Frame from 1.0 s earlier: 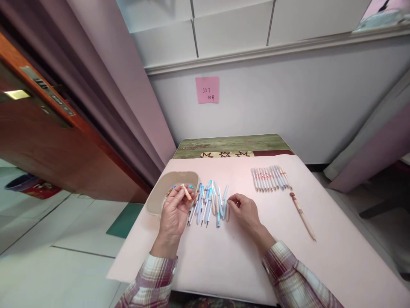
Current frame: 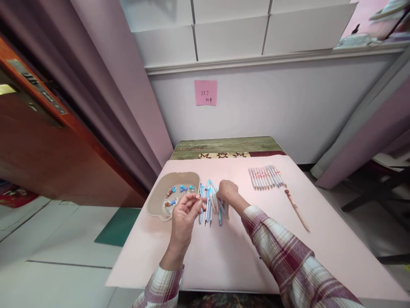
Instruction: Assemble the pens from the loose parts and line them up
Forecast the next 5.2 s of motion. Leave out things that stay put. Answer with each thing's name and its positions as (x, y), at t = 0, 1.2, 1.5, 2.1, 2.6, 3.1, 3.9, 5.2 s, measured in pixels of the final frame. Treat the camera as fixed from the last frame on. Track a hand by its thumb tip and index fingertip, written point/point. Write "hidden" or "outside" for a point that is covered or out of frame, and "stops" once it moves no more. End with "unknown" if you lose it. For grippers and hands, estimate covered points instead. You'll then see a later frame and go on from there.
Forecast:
beige upper pen barrel with brown print: (201, 199) (210, 207) (213, 211) (213, 212) (216, 216) (219, 220) (220, 209) (212, 205)
beige tapered lower pen barrel: hidden (231, 212) (229, 211) (227, 207) (232, 211) (234, 214) (240, 203) (233, 214)
white pen refill: hidden (239, 206) (243, 205) (258, 190) (252, 195) (247, 198) (245, 189) hidden
left hand: (202, 200)/(199, 198) (217, 211)/(213, 208) (226, 215)/(223, 204) (225, 215)/(224, 214) (227, 221)/(227, 218) (231, 223)/(229, 220) (222, 210)/(218, 209) (214, 206)/(214, 203)
right hand: (222, 196)/(220, 190) (237, 205)/(239, 204) (237, 203)/(240, 202) (259, 185)/(255, 187) (250, 189)/(246, 194) (243, 196)/(239, 200) (240, 206)/(239, 208) (237, 217)/(236, 214)

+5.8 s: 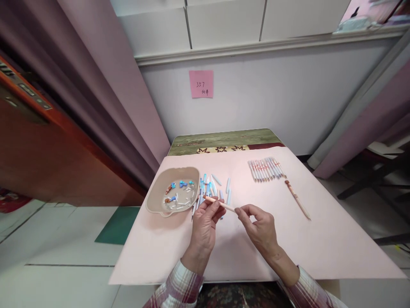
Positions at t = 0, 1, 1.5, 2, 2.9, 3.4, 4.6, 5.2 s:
beige upper pen barrel with brown print: (212, 200) (211, 199) (211, 198) (213, 198) (237, 186) (236, 186) (227, 197) (221, 202)
beige tapered lower pen barrel: (231, 209) (229, 211) (229, 213) (225, 213) (241, 202) (239, 200) (242, 205) (233, 212)
left hand: (220, 202)/(217, 199) (219, 202)/(217, 198) (217, 203)/(214, 197) (220, 204)/(214, 196) (170, 184)/(170, 184) unknown
right hand: (238, 210)/(239, 218) (234, 212)/(231, 219) (235, 211)/(232, 228) (227, 217)/(228, 225) (241, 202)/(239, 202) (240, 202)/(238, 203) (243, 207)/(239, 206) (234, 214)/(235, 214)

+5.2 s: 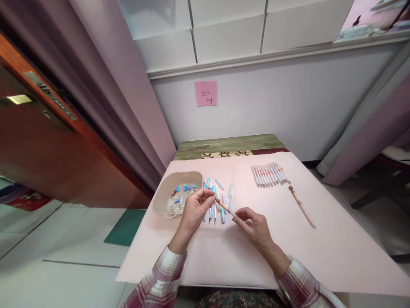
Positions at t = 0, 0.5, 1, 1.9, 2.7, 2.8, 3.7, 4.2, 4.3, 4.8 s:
beige upper pen barrel with brown print: (222, 205) (277, 185) (291, 194) stops
beige tapered lower pen barrel: (234, 216) (285, 201) (299, 207) (303, 216) stops
brown pen topper: (216, 198) (272, 176) (286, 186) stops
left hand: (216, 197)/(215, 195) (225, 205)/(224, 202) (228, 212)/(227, 210) (220, 216)/(220, 218) (209, 205)/(212, 199) (211, 205)/(211, 197) (210, 202)/(212, 201) (212, 194)/(214, 194) (212, 194)/(214, 193) (215, 195)/(217, 194)
right hand: (235, 218)/(237, 218) (287, 205)/(288, 207) (300, 208)/(302, 213) (235, 212)/(236, 212) (232, 188)/(232, 192) (232, 188)/(232, 192) (233, 186)/(233, 190) (231, 187)/(231, 192) stops

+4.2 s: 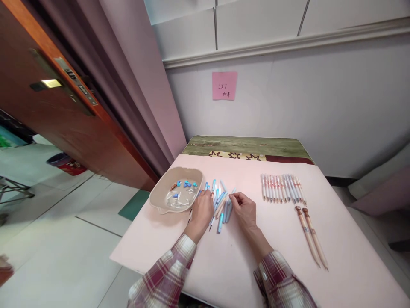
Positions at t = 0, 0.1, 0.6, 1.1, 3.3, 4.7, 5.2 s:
beige upper pen barrel with brown print: hidden hidden hidden (219, 195) (230, 199) stops
left hand: (210, 198)/(212, 198) (210, 197)/(213, 196) (213, 200)/(216, 198) (217, 192)/(216, 188) (174, 193)/(175, 195) (230, 195)/(229, 194) (234, 196)/(232, 192)
right hand: (231, 195)/(231, 200) (231, 196)/(231, 200) (230, 196)/(230, 200) (224, 199)/(222, 200) (231, 198)/(231, 195) stops

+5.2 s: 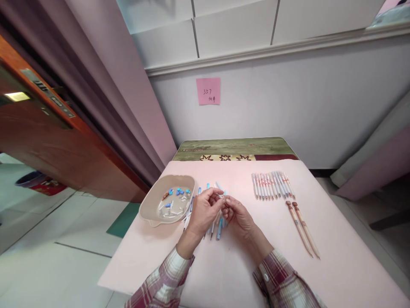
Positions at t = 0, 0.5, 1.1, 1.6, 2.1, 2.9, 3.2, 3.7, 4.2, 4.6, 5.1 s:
left hand: (227, 200)/(225, 195) (219, 197)/(223, 197) (222, 202)/(225, 192) (223, 202)/(221, 204) (164, 204)/(165, 206) unknown
right hand: (225, 200)/(222, 201) (224, 200)/(223, 204) (224, 200)/(222, 202) (222, 206)/(220, 206) (228, 199)/(229, 207) (227, 201)/(227, 206) (224, 201)/(222, 204) (224, 200)/(224, 206) (223, 204)/(223, 210) (223, 204)/(221, 208) (221, 208)/(220, 211)

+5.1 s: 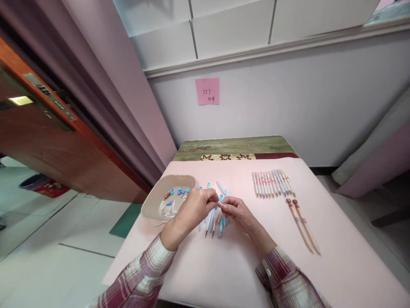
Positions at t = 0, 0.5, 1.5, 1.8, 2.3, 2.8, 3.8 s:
beige upper pen barrel with brown print: (220, 204) (220, 204) (215, 198) (216, 198) (214, 199) (209, 198) (216, 200)
left hand: (213, 203)/(217, 206) (220, 204)/(220, 197) (216, 199)/(214, 200) (216, 200)/(215, 201) (214, 199)/(213, 200) (207, 195)/(209, 198) (215, 204)/(220, 198)
right hand: (222, 206)/(221, 209) (222, 205)/(221, 210) (223, 206)/(227, 214) (223, 206)/(227, 214) (222, 206)/(223, 213) unknown

